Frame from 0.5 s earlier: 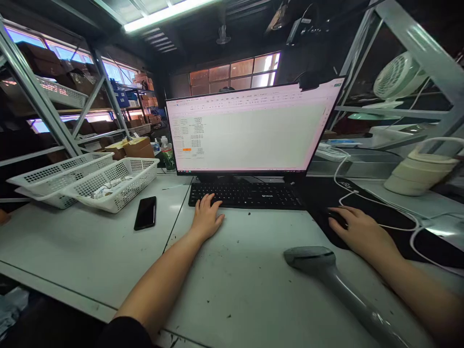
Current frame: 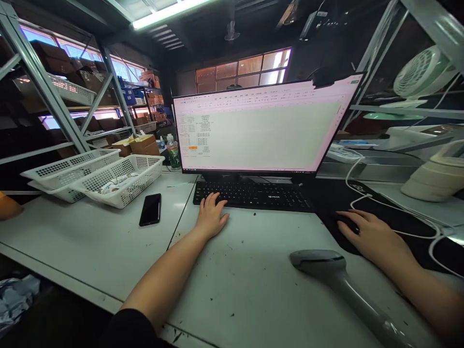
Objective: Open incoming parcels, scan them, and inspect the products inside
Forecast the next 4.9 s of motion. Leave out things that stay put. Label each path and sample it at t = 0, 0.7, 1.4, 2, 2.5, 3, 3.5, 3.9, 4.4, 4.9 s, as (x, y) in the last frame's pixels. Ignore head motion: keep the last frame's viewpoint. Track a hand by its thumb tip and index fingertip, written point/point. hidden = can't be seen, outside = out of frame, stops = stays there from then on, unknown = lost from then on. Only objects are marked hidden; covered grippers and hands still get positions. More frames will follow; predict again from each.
left hand: (226, 214)/(226, 202) (229, 216)/(222, 201) (228, 209)/(215, 195) (226, 208)/(214, 193) (225, 208)/(214, 194) (223, 206)/(209, 190) (229, 209)/(219, 193) stops
right hand: (338, 220)/(336, 213) (337, 221)/(338, 212) (338, 221)/(338, 212) (340, 222)/(338, 215) (341, 221)/(339, 215) (343, 221)/(341, 214) (342, 221)/(343, 213) (344, 220)/(344, 214) (343, 220)/(342, 213) (345, 220)/(345, 210)

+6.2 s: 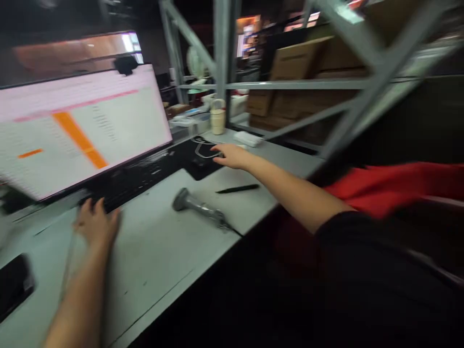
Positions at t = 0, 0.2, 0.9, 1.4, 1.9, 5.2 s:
right hand: (214, 161)/(210, 152) (283, 181)/(277, 170) unknown

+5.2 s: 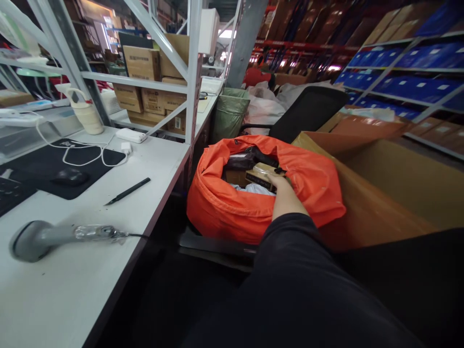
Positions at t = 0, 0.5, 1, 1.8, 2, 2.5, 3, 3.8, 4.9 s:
gray handheld barcode scanner: (62, 236) (62, 236) (47, 252) (11, 292) outside (25, 272) (29, 279) stops
slim black utility knife: (128, 191) (128, 191) (128, 191) (128, 191) (128, 191) (128, 191) (128, 191) (128, 191) outside

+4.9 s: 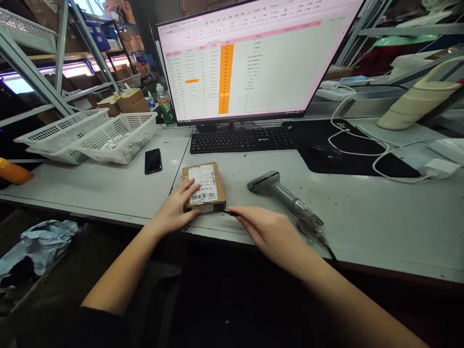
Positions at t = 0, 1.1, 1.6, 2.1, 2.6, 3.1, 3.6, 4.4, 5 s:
small cardboard parcel with white label: (204, 187) (213, 196) (211, 196) (211, 196) (211, 195) (212, 198) (205, 226) (214, 206) (215, 204)
slim black utility knife: (233, 214) (235, 224) (237, 216) (234, 223) (241, 231) (249, 239) (245, 209) (236, 235) (238, 242)
left hand: (198, 211)/(202, 186) (218, 171)/(214, 170) (219, 174)/(213, 171) (218, 172)/(213, 172) (219, 174)/(213, 171) (215, 171)/(208, 171) (172, 231)/(174, 209) (212, 230)/(213, 213) (213, 230)/(218, 208)
right hand: (241, 217)/(229, 208) (237, 227)/(218, 219) (247, 222)/(229, 212) (242, 230)/(223, 220) (250, 219)/(232, 209) (241, 221)/(233, 235) (241, 183)/(237, 194) (247, 242)/(234, 229) (240, 241)/(227, 233)

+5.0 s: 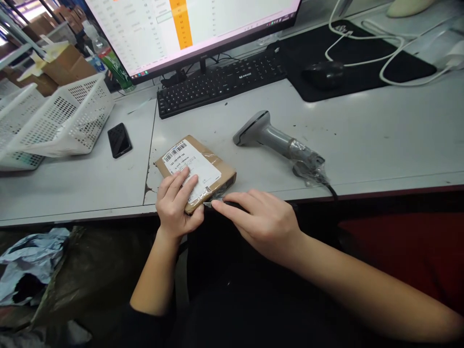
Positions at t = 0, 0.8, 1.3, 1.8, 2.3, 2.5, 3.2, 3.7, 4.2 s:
small cardboard parcel with white label: (196, 173) (197, 170) (199, 168) (194, 172) (198, 171) (195, 172) (196, 174) (176, 168) (198, 159)
slim black utility knife: (233, 203) (252, 191) (248, 189) (266, 177) (239, 203) (237, 203) (280, 177) (272, 154) (229, 154)
left hand: (201, 202)/(199, 176) (207, 192)/(203, 170) (204, 194)/(206, 173) (200, 199)/(203, 178) (197, 203)/(200, 179) (197, 204)/(200, 179) (211, 213)/(196, 185) (118, 170)/(124, 147) (189, 176)/(176, 151)
right hand: (231, 207)/(215, 201) (246, 190)/(230, 186) (242, 189)/(224, 187) (260, 178)/(247, 174) (232, 204)/(219, 201) (231, 205)/(217, 202) (268, 175)/(254, 164) (257, 136)/(236, 140) (229, 158)/(217, 153)

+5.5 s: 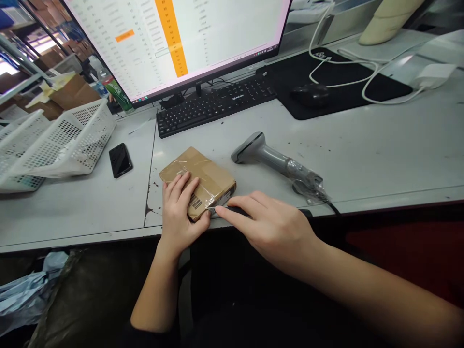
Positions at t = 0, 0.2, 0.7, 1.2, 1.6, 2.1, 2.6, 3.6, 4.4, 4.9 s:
small cardboard parcel with white label: (199, 182) (198, 182) (199, 181) (201, 180) (201, 179) (201, 179) (201, 180) (202, 188) (203, 191) (206, 190)
slim black utility knife: (239, 210) (237, 209) (254, 207) (254, 203) (251, 204) (266, 194) (251, 205) (250, 200) (232, 171) (250, 226)
left hand: (206, 207)/(199, 179) (207, 207)/(200, 180) (207, 205)/(200, 178) (207, 203)/(202, 178) (203, 204)/(200, 186) (198, 203)/(203, 204) (197, 203)/(201, 205) (170, 194)/(160, 175) (206, 226)/(202, 210) (213, 222)/(204, 196)
right hand: (237, 212)/(220, 208) (236, 209)/(219, 207) (248, 204)/(230, 201) (247, 204)/(229, 200) (246, 206)/(229, 201) (260, 193)/(244, 188) (245, 203)/(228, 200) (245, 188)/(235, 195) (236, 178)/(223, 174) (242, 228)/(229, 222)

